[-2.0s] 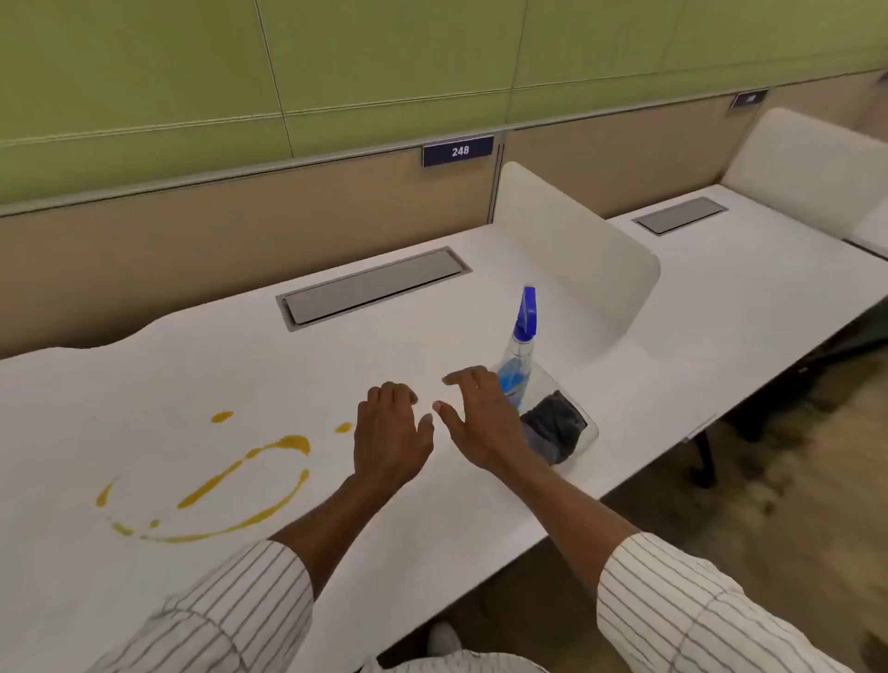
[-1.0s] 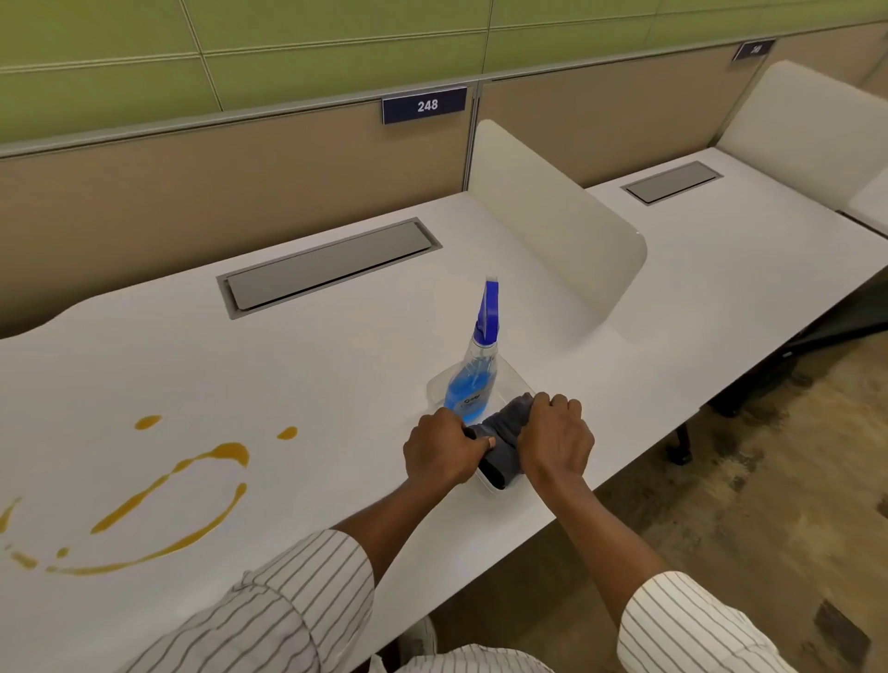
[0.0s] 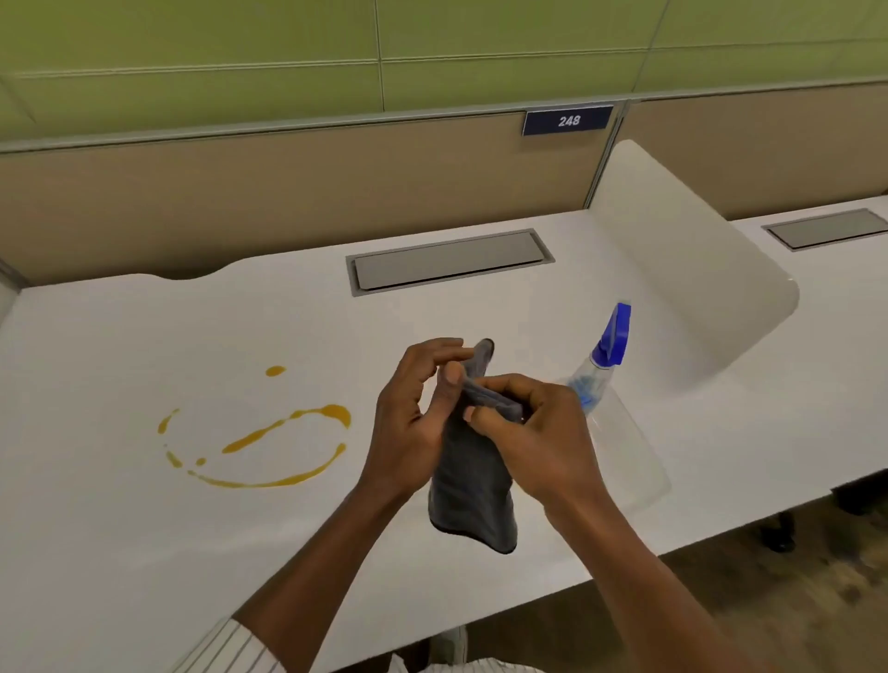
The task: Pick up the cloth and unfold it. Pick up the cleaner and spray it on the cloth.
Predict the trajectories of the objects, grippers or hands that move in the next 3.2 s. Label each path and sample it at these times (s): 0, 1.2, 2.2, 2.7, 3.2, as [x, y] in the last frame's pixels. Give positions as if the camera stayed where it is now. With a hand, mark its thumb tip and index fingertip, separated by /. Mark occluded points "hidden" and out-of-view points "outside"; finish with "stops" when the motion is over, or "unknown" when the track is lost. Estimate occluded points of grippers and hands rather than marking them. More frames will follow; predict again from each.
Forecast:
dark gray cloth: [472, 465] hidden [310, 464] [255, 437] [238, 451]
blue cleaner spray bottle: [594, 372] [594, 372] [569, 358] [438, 478] [447, 464]
right hand: [472, 398]/[471, 385] [580, 390]/[611, 378] [551, 317]/[553, 304] [351, 457]/[377, 437] [354, 422]/[386, 413]

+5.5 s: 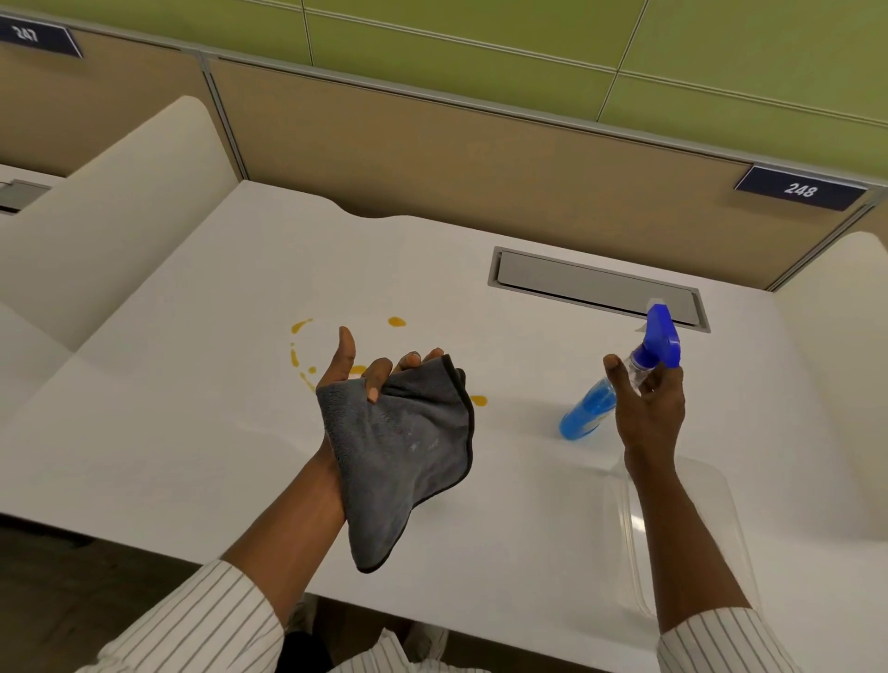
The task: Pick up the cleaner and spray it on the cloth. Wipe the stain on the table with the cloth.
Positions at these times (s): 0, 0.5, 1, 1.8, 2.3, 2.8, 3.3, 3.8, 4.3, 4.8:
dark gray cloth: hidden [388, 466] [385, 460] [416, 494] [439, 445] [477, 453] [451, 445] [449, 385] [462, 375] [443, 416]
right hand: [611, 355]/[644, 357] [472, 431]/[496, 413] [421, 440]/[415, 434] [392, 535]/[411, 476] [402, 466]/[422, 418] [427, 450]/[469, 424] [413, 475]/[436, 432] [411, 409]/[433, 377] [422, 390]/[446, 365] [413, 451]/[424, 412]

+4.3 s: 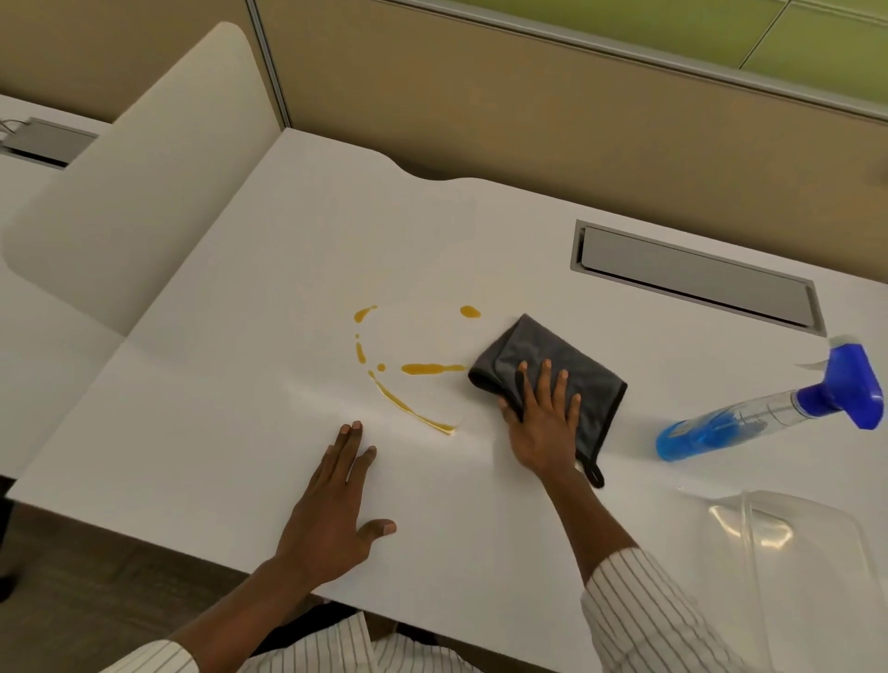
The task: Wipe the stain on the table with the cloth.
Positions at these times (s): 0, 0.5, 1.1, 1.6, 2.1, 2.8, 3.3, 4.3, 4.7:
dark gray cloth: [549, 384] [531, 433] [495, 439] [465, 404] [432, 422] [410, 393] [403, 405] [380, 368] [433, 317]
left hand: [399, 515]/[370, 439] [399, 514]/[368, 437] [397, 514]/[368, 437] [398, 516]/[367, 436] [331, 474]/[292, 400] stops
right hand: [506, 402]/[527, 368] [498, 472]/[506, 425] [466, 486]/[470, 434] [439, 448]/[440, 396] [393, 462]/[408, 410] [375, 427]/[389, 378] [375, 453]/[380, 397] [358, 413]/[354, 355] [416, 357]/[412, 306]

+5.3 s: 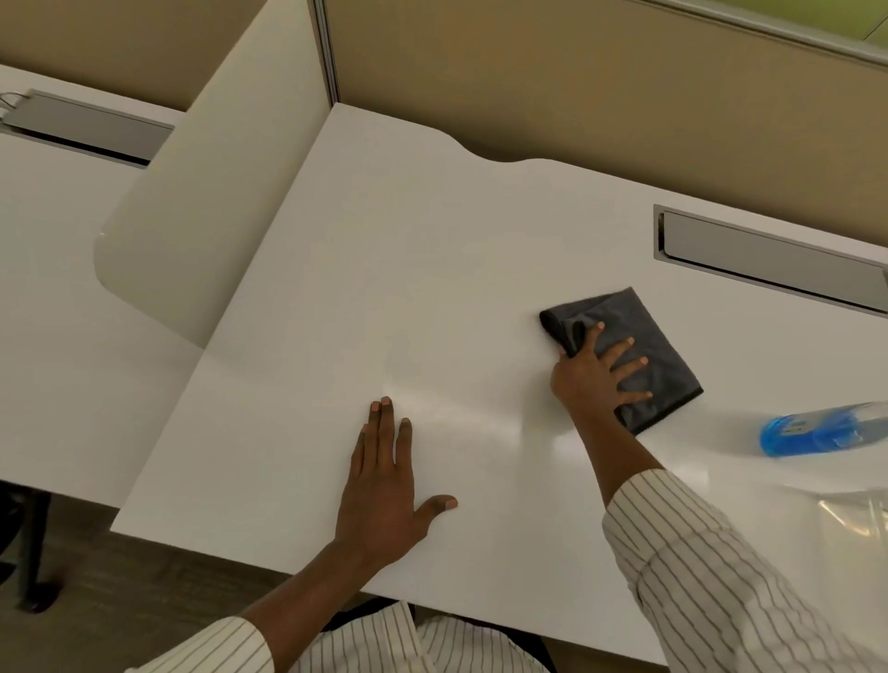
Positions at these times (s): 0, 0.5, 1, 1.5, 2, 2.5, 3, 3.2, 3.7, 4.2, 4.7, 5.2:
dark gray cloth: [624, 355] [457, 300] [645, 352] [497, 359] [655, 425] [469, 368] [662, 426] [627, 423] [522, 412] [583, 410] [507, 443] [646, 498]
right hand: [559, 356]/[599, 326] [432, 343]/[425, 296] [592, 362]/[615, 324] [473, 406]/[467, 355] [602, 431]/[636, 396] [456, 419]/[442, 372] [614, 444]/[640, 402] [568, 422]/[605, 390] [525, 460]/[504, 410] [537, 439]/[561, 386] [512, 493]/[487, 449] [613, 546]/[618, 487]

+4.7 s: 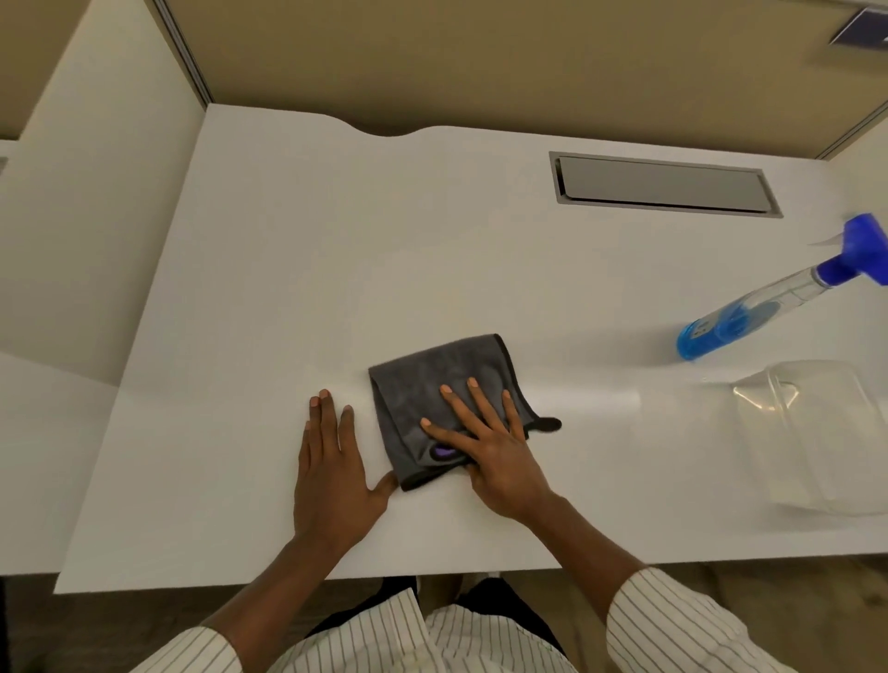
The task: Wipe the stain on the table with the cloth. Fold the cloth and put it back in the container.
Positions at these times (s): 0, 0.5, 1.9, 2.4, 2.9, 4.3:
dark gray cloth: [448, 405] [584, 423] [627, 502] [610, 492] [647, 493] [870, 462]
left hand: [406, 466]/[344, 403] [415, 465]/[344, 408] [570, 532]/[559, 454] [498, 444]/[525, 413] [586, 460]/[583, 441] [871, 471]/[804, 424]
right hand: [464, 450]/[430, 416] [565, 475]/[557, 420] [697, 498]/[678, 441] [686, 462]/[690, 475] [759, 492]/[724, 479] outside

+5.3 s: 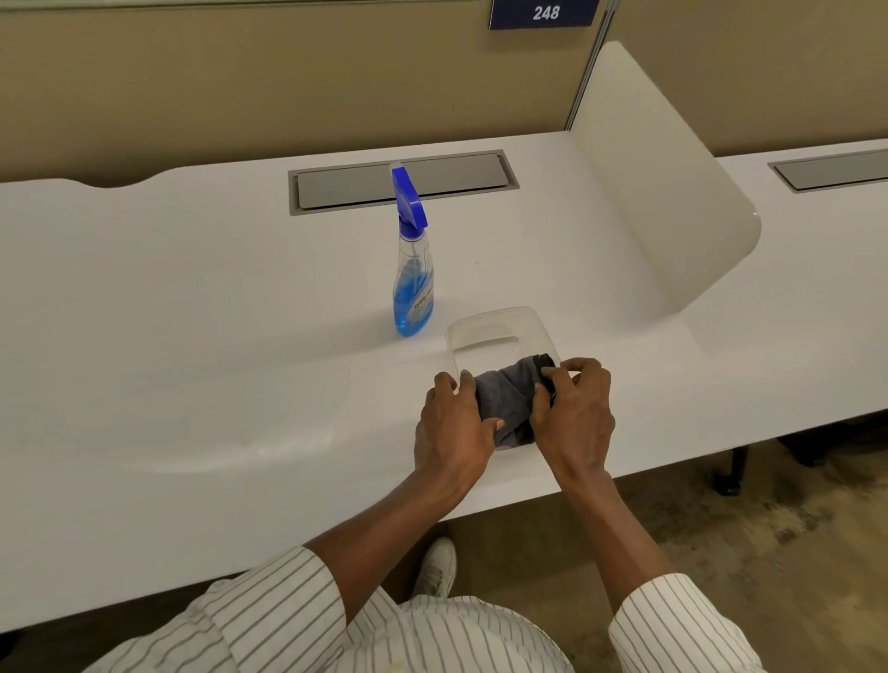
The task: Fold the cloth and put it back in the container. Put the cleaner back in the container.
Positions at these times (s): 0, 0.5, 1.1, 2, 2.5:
blue cleaner spray bottle: [412, 261] [412, 261] [412, 261] [438, 213] [515, 275]
left hand: [498, 414]/[461, 365] [497, 409]/[462, 361] [465, 372]/[440, 382] [477, 389]/[453, 405] [483, 386]/[455, 402]
right hand: [545, 389]/[553, 377] [548, 392]/[554, 379] [501, 324]/[513, 305] [416, 205]/[449, 182] [497, 263]/[532, 247]

